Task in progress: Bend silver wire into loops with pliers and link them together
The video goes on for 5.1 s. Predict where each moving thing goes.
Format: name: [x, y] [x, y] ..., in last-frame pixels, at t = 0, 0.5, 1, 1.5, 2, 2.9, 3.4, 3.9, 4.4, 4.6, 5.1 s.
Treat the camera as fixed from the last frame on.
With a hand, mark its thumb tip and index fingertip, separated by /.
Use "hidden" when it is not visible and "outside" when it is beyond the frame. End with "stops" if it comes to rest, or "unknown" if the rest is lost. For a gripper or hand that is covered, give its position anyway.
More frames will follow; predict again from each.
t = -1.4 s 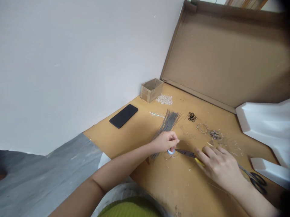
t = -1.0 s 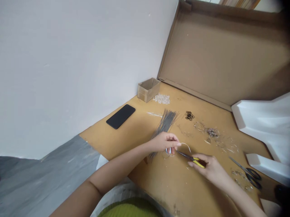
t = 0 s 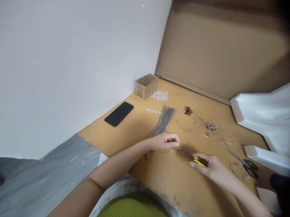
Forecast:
yellow-handled pliers: [193, 159] [193, 159] [193, 158] [196, 157] [195, 151] stops
left hand: [179, 146]/[177, 146] [184, 147]/[178, 148] [178, 148]/[177, 150] [181, 144]/[177, 145] [180, 143]/[176, 144] [178, 142]/[178, 141] [181, 150]/[180, 152] [181, 150]/[181, 152] [181, 150]/[179, 151] [181, 149]/[179, 151] [179, 141]/[180, 143]
right hand: [191, 163]/[190, 163] [190, 164]/[192, 166] [191, 161]/[193, 166] [194, 160]/[195, 160] [193, 153]/[197, 148] [185, 149]/[184, 151] [187, 147]/[185, 148] [186, 146]/[185, 147] [187, 145]/[185, 146] [188, 145]/[187, 146] [191, 147]/[189, 149]

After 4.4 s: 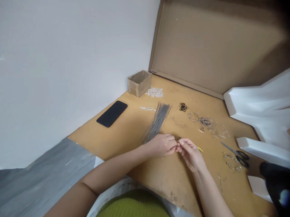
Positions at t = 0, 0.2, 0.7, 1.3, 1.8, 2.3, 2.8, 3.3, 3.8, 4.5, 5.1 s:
left hand: [176, 147]/[174, 147] [176, 146]/[174, 148] [174, 138]/[174, 140] [176, 138]/[173, 140] [172, 138]/[172, 137] [173, 141]/[170, 142] [173, 146]/[171, 146] [173, 147]/[171, 147] [173, 144]/[171, 145] [162, 133]/[161, 135] [166, 136]/[165, 137]
right hand: [181, 142]/[180, 143] [183, 141]/[182, 143] [185, 144]/[184, 146] [182, 144]/[182, 146] [181, 145]/[181, 146] [177, 143]/[172, 148] [176, 145]/[172, 153] [176, 145]/[174, 153] [180, 143]/[178, 151] [185, 140]/[184, 144] [184, 140]/[182, 144]

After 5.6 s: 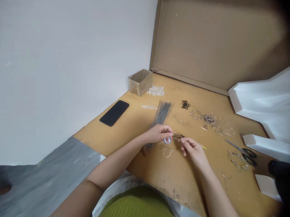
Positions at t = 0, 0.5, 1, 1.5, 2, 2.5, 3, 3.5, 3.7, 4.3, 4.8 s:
silver wire loop: [179, 139] [180, 140] [177, 145] [178, 146] [179, 144] [178, 144] [179, 144] [179, 142] [179, 142] [179, 143] [182, 141]
silver wire loop: [170, 139] [173, 143] [174, 147] [173, 151] [174, 151] [174, 152] [175, 152] [175, 147] stops
left hand: [174, 135]/[172, 136] [175, 135]/[173, 137] [176, 138]/[174, 139] [177, 143]/[174, 144] [177, 143]/[175, 144] [177, 146]/[175, 147] [178, 148]/[176, 147] [175, 144]/[174, 144] [175, 144]/[175, 144] [176, 143]/[175, 144] [177, 142]/[175, 142]
right hand: [181, 140]/[179, 143] [183, 139]/[179, 139] [178, 146]/[172, 145] [179, 146]/[174, 147] [181, 145]/[177, 145] [180, 145]/[177, 144] [181, 144]/[178, 143] [180, 141]/[178, 142] [180, 142]/[177, 142] [180, 143]/[178, 142] [185, 141]/[181, 140]

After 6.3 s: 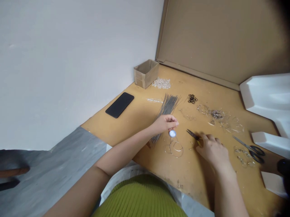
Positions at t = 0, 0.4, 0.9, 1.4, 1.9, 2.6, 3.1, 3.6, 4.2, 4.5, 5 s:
yellow-handled pliers: [198, 139] [198, 135] [191, 138] [190, 141] [190, 141] [191, 140] [192, 140] [195, 135] stops
silver wire loop: [177, 127] [177, 127] [176, 130] [174, 134] [174, 135] [174, 133] [176, 130] [177, 131] [185, 140] [192, 140] [194, 140]
left hand: [180, 124]/[176, 124] [180, 125]/[177, 124] [179, 125]/[176, 125] [180, 128]/[176, 129] [180, 129]/[176, 129] [180, 128]/[176, 128] [182, 125]/[178, 126] [180, 129]/[178, 129] [180, 140]/[180, 139] [177, 140]/[178, 140] [182, 150]/[180, 150]
right hand: [200, 145]/[199, 134] [199, 140]/[199, 135] [190, 141]/[188, 137] [189, 143]/[187, 141] [190, 144]/[186, 141] [191, 144]/[187, 142] [191, 142]/[188, 140] [194, 137]/[195, 132] [189, 139]/[186, 140] [195, 137]/[192, 136] [198, 136]/[194, 136]

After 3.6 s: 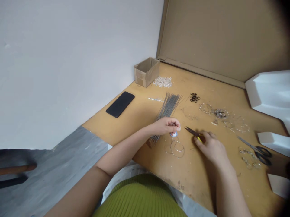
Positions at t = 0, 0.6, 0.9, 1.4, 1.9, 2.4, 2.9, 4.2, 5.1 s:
silver wire loop: [178, 132] [187, 140] [194, 141] [196, 141] [193, 145] [191, 142] [192, 139] [192, 140] [189, 142]
silver wire loop: [178, 149] [178, 149] [178, 149] [180, 149] [180, 142] [183, 143] [182, 138] [183, 140] [184, 143]
left hand: [181, 130]/[179, 129] [181, 140]/[182, 139] [178, 140]/[179, 140] [183, 151]/[181, 151] [181, 141]/[182, 141] [189, 135]/[187, 136] [186, 130]/[184, 134] [187, 135]/[186, 137] [187, 137]/[186, 139]
right hand: [196, 138]/[198, 132] [191, 140]/[187, 141] [197, 137]/[194, 137] [200, 136]/[196, 137] [193, 145]/[191, 148] [194, 139]/[190, 140] [197, 137]/[195, 135] [194, 137]/[192, 136] [192, 142]/[190, 139]

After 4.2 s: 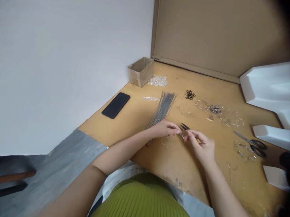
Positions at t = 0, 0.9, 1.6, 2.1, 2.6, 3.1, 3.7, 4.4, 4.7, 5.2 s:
silver wire loop: [186, 136] [183, 139] [183, 138] [181, 137] [180, 138] [185, 136] [184, 137] [185, 136] [189, 137] [191, 138]
silver wire loop: [179, 137] [179, 140] [178, 137] [176, 137] [174, 138] [179, 137] [179, 139] [179, 138] [181, 139] [184, 140]
right hand: [188, 134]/[186, 132] [186, 138]/[184, 135] [184, 137]/[183, 136] [183, 137]/[182, 136] [181, 137]/[180, 138] [186, 135]/[186, 134] stops

